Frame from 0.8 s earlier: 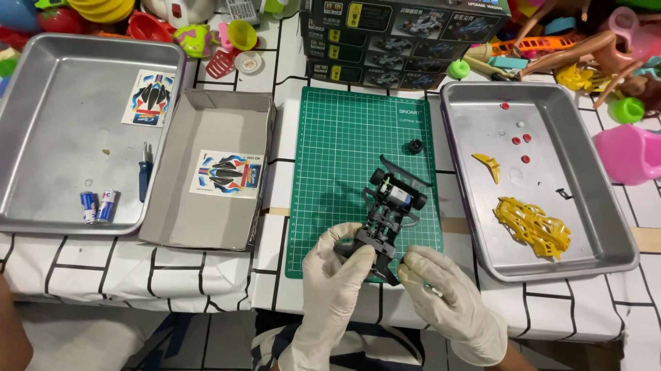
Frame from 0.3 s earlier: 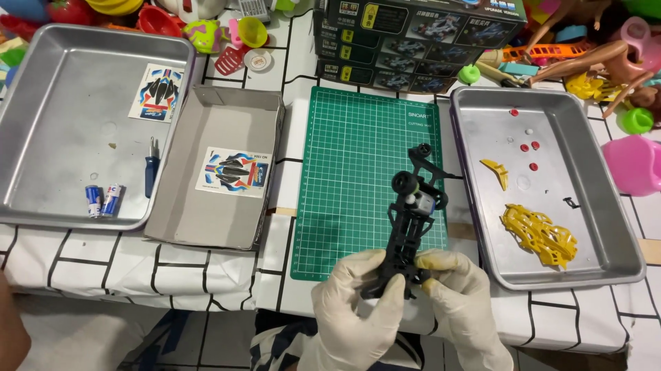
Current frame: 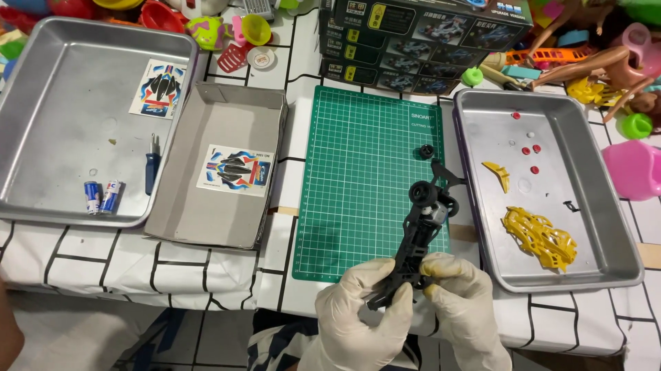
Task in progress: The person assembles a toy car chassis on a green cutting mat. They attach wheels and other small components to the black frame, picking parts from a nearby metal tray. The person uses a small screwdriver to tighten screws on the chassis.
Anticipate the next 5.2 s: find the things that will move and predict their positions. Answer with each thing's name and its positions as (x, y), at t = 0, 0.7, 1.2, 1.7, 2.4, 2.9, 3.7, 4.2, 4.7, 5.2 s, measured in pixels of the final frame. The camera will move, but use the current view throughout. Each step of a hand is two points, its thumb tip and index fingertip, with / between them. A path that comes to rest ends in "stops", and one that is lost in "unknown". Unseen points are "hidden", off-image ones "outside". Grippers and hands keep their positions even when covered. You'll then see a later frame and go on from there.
black toy car chassis: (417, 237) (401, 225) (408, 228) (382, 234) (362, 257) (373, 263) (385, 271) (404, 243) (395, 234) (383, 235)
small black wheel: (427, 151) (427, 151) (427, 151) (427, 151) (431, 151) (409, 223) (417, 239) (409, 214) (381, 210) hidden
black wheel with metal axle: (426, 280) (409, 269) (398, 261) (387, 265) (336, 241) (344, 258) (361, 283) hidden hidden hidden
left hand: (408, 287)/(389, 265) (393, 270)/(372, 242) (409, 273)/(390, 207) (393, 271)/(364, 209) (333, 246)/(366, 218) (334, 250)/(385, 234) (363, 288)/(393, 240) (393, 278)/(395, 233) (368, 249)/(378, 222) (365, 255)/(374, 229)
right hand: (429, 291)/(432, 275) (410, 279)/(422, 263) (405, 264)/(411, 254) (427, 251)/(417, 241) (429, 155)/(425, 149) (414, 237)/(416, 225) (414, 253)/(415, 241) (417, 216)/(409, 204) (384, 282)/(383, 192) (370, 257)/(368, 203)

